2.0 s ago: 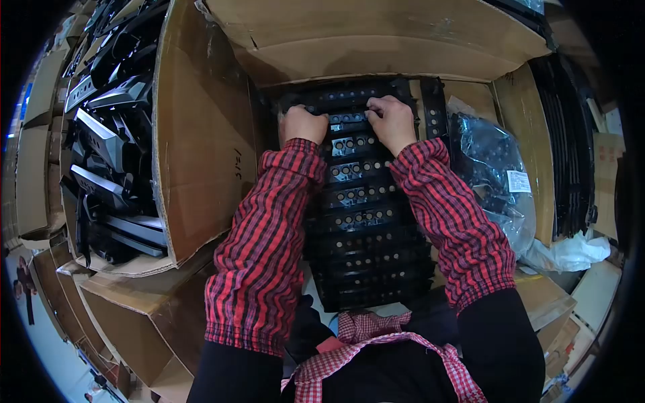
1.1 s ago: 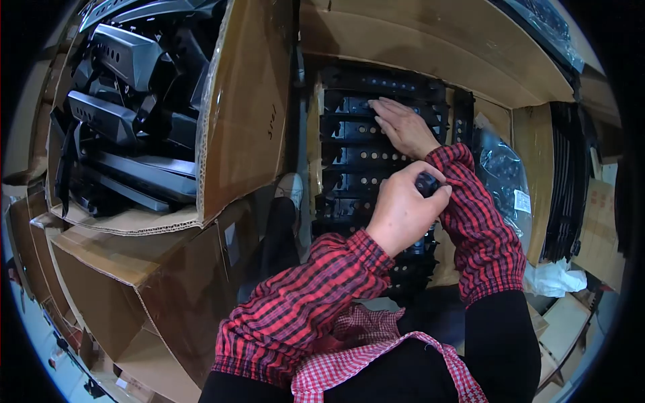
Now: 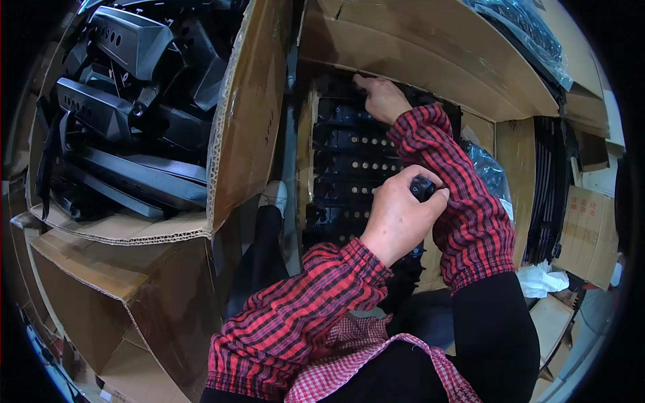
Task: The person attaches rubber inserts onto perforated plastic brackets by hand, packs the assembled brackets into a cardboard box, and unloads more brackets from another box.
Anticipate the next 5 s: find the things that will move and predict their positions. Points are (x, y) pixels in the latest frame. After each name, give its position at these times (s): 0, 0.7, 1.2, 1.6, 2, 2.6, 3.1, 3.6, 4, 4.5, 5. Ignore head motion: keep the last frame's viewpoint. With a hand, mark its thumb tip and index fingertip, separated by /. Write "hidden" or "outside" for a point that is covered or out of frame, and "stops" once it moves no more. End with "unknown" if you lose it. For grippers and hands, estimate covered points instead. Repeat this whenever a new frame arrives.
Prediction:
bunch of black rubber inserts: (421, 190) (402, 207) (415, 205) (410, 215) (409, 219) (410, 214) (381, 192) (353, 129) (347, 128) (388, 207) (408, 201)
black rubber button strip: hidden hidden (414, 195) (447, 160) (447, 175) (434, 172) (402, 161) (361, 140) (354, 140) (369, 140) (367, 138)
left hand: (444, 194)/(435, 190) (412, 143)/(413, 156) (424, 160)/(423, 168) (431, 166)/(429, 165) (436, 178)/(432, 183) (436, 164)/(433, 170) (410, 148)/(408, 155) (364, 136)/(353, 134) (356, 135)/(343, 129) (405, 163)/(404, 172) (417, 153)/(416, 165)
right hand: (370, 91)/(355, 78) (390, 104)/(380, 80) (441, 227)/(454, 198) (485, 187)/(468, 184) (483, 195)/(465, 190) (473, 196)/(455, 187) (450, 172)/(434, 164) (406, 146)/(406, 139) (402, 143)/(402, 138) (426, 158)/(420, 143) (449, 372)/(433, 376)

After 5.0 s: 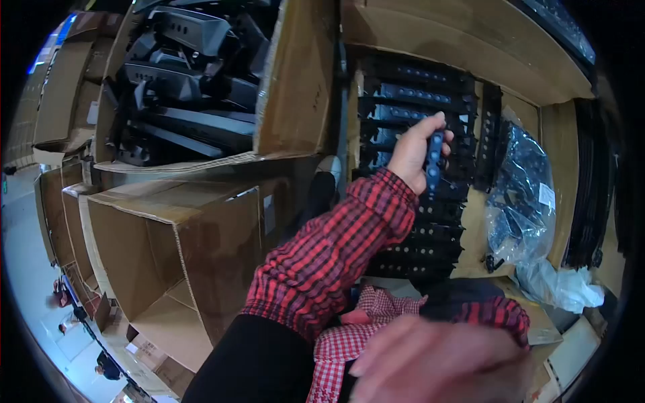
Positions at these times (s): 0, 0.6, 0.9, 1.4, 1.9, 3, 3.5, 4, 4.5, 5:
bunch of black rubber inserts: (434, 159) (433, 165) (432, 165) (429, 162) (430, 150) (460, 193) (459, 197) (452, 205) (452, 201) (397, 138)
black rubber button strip: hidden hidden hidden hidden (438, 171) (490, 185) (486, 189) (485, 183) (481, 171) (437, 156)
left hand: (440, 114)/(442, 126) (448, 122)/(450, 132) (445, 120)/(446, 129) (437, 111)/(440, 124) (431, 105)/(439, 120) (484, 196)/(498, 174) (474, 192)/(490, 177) (462, 191)/(480, 183) (461, 184)/(478, 180) (420, 145)/(412, 145)
right hand: (437, 299)/(413, 287) outside outside (387, 387)/(370, 394) (449, 162)/(464, 129) (496, 198)/(499, 202) (489, 200)/(495, 205) (487, 191)/(494, 198) (479, 175)/(493, 166) (458, 163)/(455, 155)

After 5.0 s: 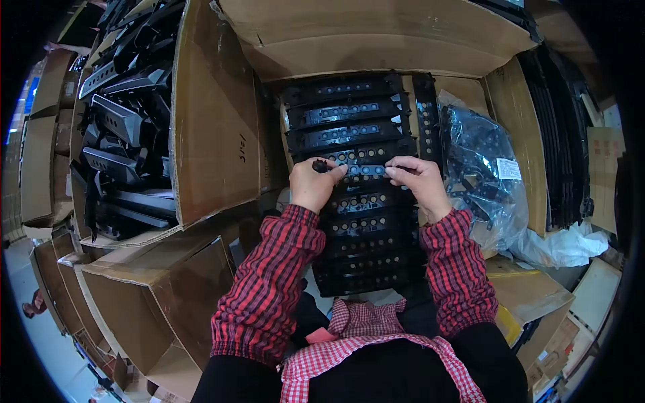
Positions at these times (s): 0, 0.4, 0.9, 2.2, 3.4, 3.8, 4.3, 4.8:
bunch of black rubber inserts: (319, 166) (311, 150) (320, 156) (307, 158) (331, 178) (341, 162) (342, 189) (332, 175)
black rubber button strip: (365, 171) (353, 152) (350, 156) hidden hidden hidden (343, 160) (343, 160)
black rubber button strip: hidden hidden hidden hidden (405, 133) (381, 152) (357, 179) (355, 181)
left hand: (343, 167)/(337, 168) (330, 152)/(326, 156) (328, 158)/(318, 158) (294, 120)/(305, 124) (331, 127)/(346, 131) (371, 144)/(379, 131) (370, 194)/(369, 191) (334, 183)/(330, 177)
right hand: (389, 172)/(385, 164) (380, 149)/(384, 141) (371, 151)/(374, 146) (327, 192)/(332, 152) (453, 130)/(452, 109) (414, 148)/(425, 126) (397, 182)/(384, 158) (379, 181)/(378, 172)

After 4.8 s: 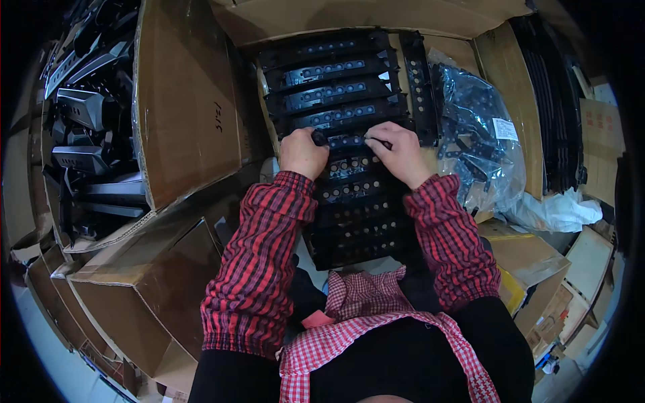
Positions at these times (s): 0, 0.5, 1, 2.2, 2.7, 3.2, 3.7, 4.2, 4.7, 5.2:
bunch of black rubber inserts: (319, 138) (297, 118) (292, 115) (296, 123) (304, 116) (326, 159) (320, 158) (324, 166) (323, 165) (316, 162)
black rubber button strip: hidden hidden hidden hidden (339, 130) (361, 122) (384, 110) (379, 114) stops
left hand: (322, 146)/(317, 140) (309, 121)/(301, 114) (306, 119)/(298, 116) (315, 92)/(318, 98) (327, 97)/(331, 107) (319, 101)/(332, 111) (327, 99)/(346, 111) (333, 105)/(344, 118) (333, 105)/(345, 115) (329, 103)/(334, 112)
right hand: (372, 141)/(370, 131) (366, 138)/(366, 131) (372, 136)/(373, 129) (388, 119)/(377, 96) (323, 149)/(326, 129) (395, 107)/(366, 103) (447, 100)/(424, 93) (442, 98)/(421, 91) (435, 105)/(417, 99) (433, 113)/(421, 98)

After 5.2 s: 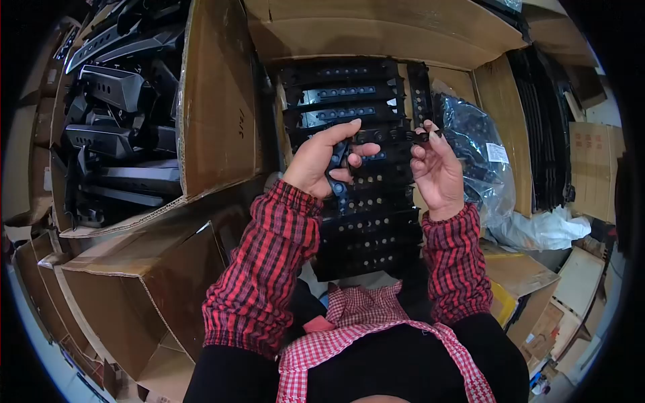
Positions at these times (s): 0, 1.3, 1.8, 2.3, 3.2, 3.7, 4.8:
bunch of black rubber inserts: (338, 171) (322, 139) (311, 118) (310, 118) (350, 162) (351, 153) (353, 146)
black rubber button strip: (393, 136) (349, 186) (360, 180) (363, 178) hidden hidden hidden
black rubber button strip: hidden hidden hidden hidden hidden (360, 171) (410, 159)
left hand: (354, 120)/(355, 129) (342, 141)/(334, 143) (336, 116)/(334, 120) (334, 120)/(331, 120) (340, 114)/(350, 122) (336, 112)/(351, 123) (380, 146)/(382, 156)
right hand: (437, 135)/(427, 123) (383, 185)/(379, 175) (338, 211)/(329, 190) (342, 209)/(335, 188) (370, 177)/(359, 160) (369, 168)/(358, 163) (428, 145)/(415, 137)

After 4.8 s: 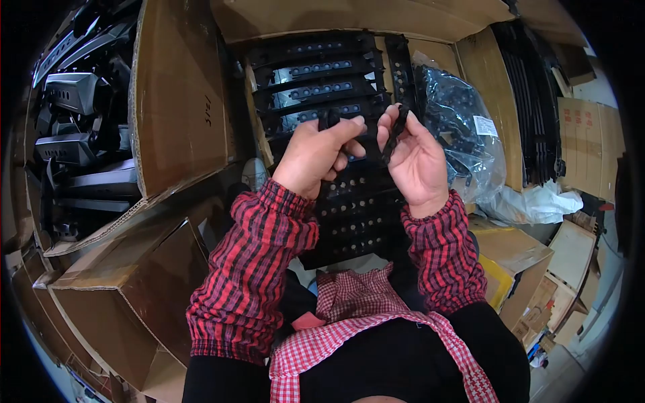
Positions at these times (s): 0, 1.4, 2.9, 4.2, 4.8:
bunch of black rubber inserts: (329, 123) (302, 193) (283, 138) (365, 339) (363, 363)
black rubber button strip: (394, 133) (339, 193) (334, 187) stops
black rubber button strip: hidden hidden hidden (380, 343) (381, 362)
left hand: (359, 120)/(362, 132) (320, 201)/(314, 201) (313, 144)/(308, 139) (352, 339)/(378, 330) (342, 367)/(376, 356)
right hand: (414, 118)/(398, 109) (362, 193)/(362, 183) (349, 183)/(332, 169) (399, 346)/(394, 325) (399, 358)/(396, 344)

